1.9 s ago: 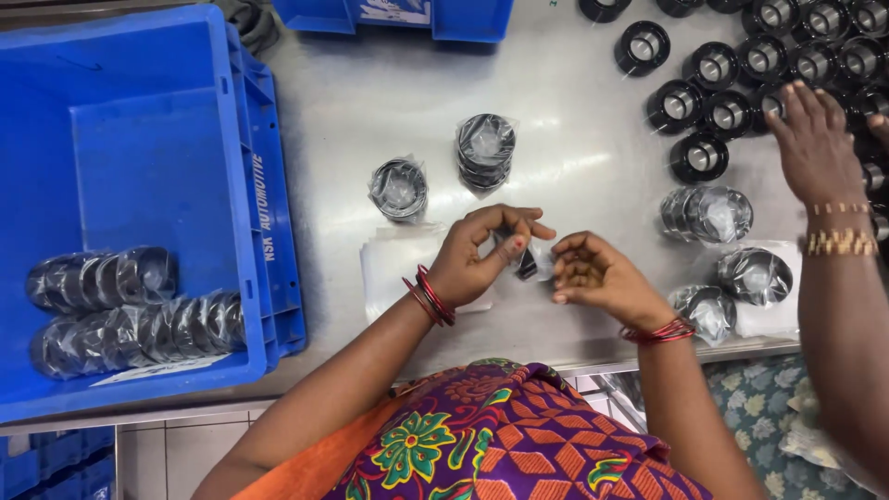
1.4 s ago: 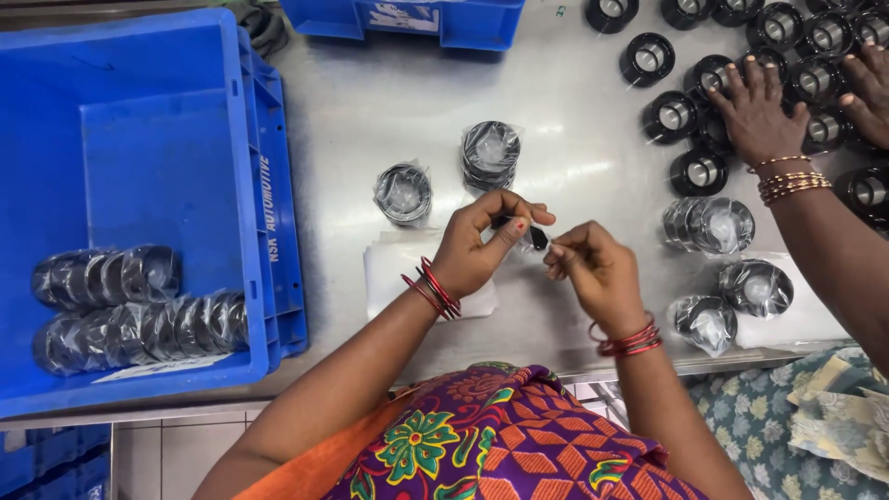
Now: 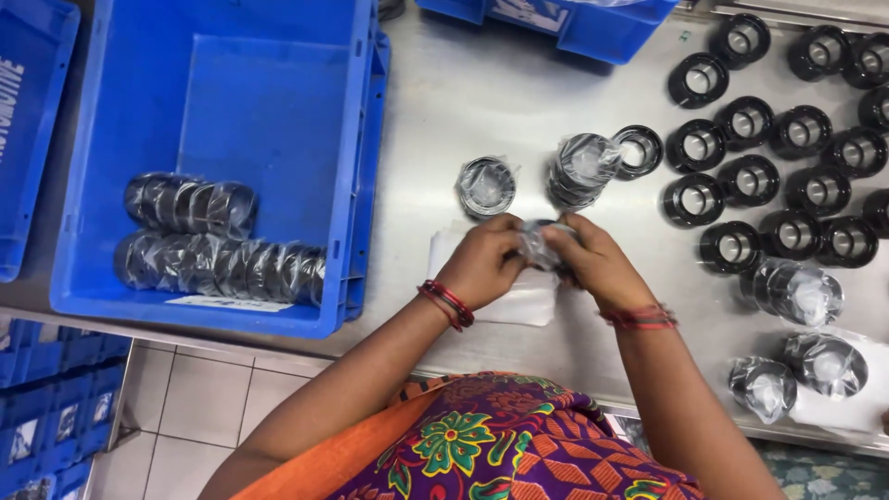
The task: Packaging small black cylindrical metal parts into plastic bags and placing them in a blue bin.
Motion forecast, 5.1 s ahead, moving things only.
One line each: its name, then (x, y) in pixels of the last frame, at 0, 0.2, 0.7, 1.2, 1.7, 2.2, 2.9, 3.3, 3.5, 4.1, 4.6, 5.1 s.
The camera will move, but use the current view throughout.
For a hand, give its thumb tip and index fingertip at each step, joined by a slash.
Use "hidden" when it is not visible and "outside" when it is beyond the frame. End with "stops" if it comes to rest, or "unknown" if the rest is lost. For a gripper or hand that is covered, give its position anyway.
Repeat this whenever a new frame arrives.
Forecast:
black metal ring: (543, 243) (481, 186) (470, 209) stops
clear plastic bag: (539, 246) (476, 189) (469, 206) stops
black metal ring: (692, 200) (692, 200) (663, 194) (653, 311) (674, 312) (659, 317) (634, 284) (619, 263) (615, 245) (633, 242) (657, 231) (685, 247)
clear plastic bag: hidden hidden (556, 297) (582, 294) (571, 301) (587, 279) (595, 284) (610, 265) (610, 250) (633, 242) (695, 234) (718, 258)
left hand: (525, 260)/(529, 246) (485, 271)/(491, 241) (565, 311)/(558, 304) (582, 304)/(582, 285) (586, 306)/(580, 294) (591, 291)/(589, 285) (593, 272)/(593, 264) (613, 233)/(605, 236) (601, 220)/(595, 224) (610, 196)/(604, 203) (690, 174)/(677, 175) (739, 221)/(724, 213)
right hand: (548, 234)/(546, 238) (495, 202)/(499, 183) (643, 221)/(683, 181) (623, 333)/(670, 289) (651, 336)/(674, 285) (650, 343)/(649, 284) (587, 287)/(601, 266) (616, 293)/(634, 258) (645, 263)/(648, 259) (662, 265)/(673, 253) (734, 262)/(759, 256) (666, 303)/(731, 199)

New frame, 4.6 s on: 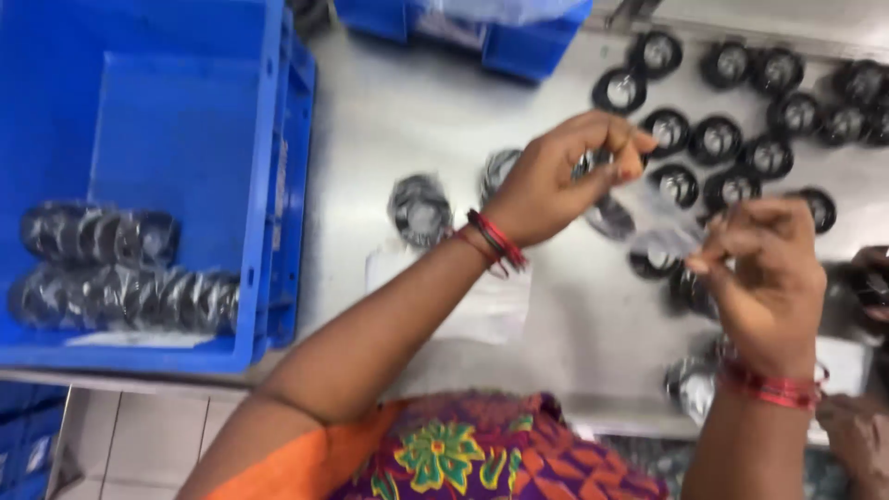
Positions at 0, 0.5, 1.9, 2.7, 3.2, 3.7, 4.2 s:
black metal ring: (608, 214) (629, 230) (562, 221) stops
clear plastic bag: (642, 215) (659, 235) (567, 219) stops
black metal ring: (572, 150) (572, 150) (586, 189) (549, 290) (557, 272) (570, 277) (579, 250)
clear plastic bag: hidden hidden (537, 296) (547, 291) (565, 276) (594, 273) (583, 255)
left hand: (636, 160)/(626, 161) (680, 202)/(667, 195) (537, 289)/(534, 291) (544, 288)/(539, 283) (539, 253)/(539, 254) (579, 248)/(577, 249) (561, 287)/(563, 274)
right hand: (681, 246)/(703, 238) (621, 286)/(679, 189) (587, 220)/(572, 173) (566, 321)/(567, 285) (569, 303)/(592, 264) (625, 292)/(629, 285) (562, 257)/(572, 246)

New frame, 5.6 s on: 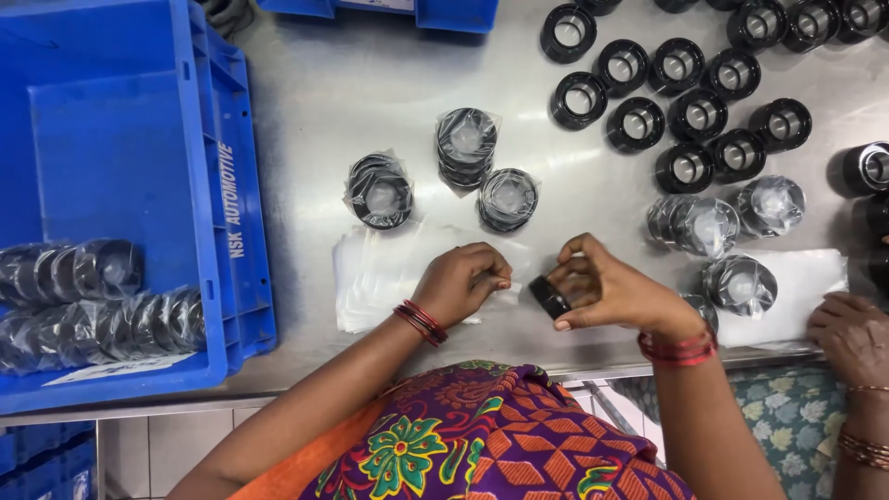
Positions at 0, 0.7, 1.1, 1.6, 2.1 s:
black metal ring: (550, 297) (508, 279) (491, 241) (524, 244) (557, 247)
clear plastic bag: (506, 282) (498, 275) (500, 245) (566, 259) (556, 223)
left hand: (506, 282)/(501, 275) (487, 265)/(492, 258) (485, 233)/(485, 233) (559, 235)/(551, 231) (539, 224)/(550, 227)
right hand: (558, 319)/(560, 255) (499, 286)/(505, 261) (524, 255)/(529, 246) (571, 270)/(585, 236) (518, 264)/(537, 221)

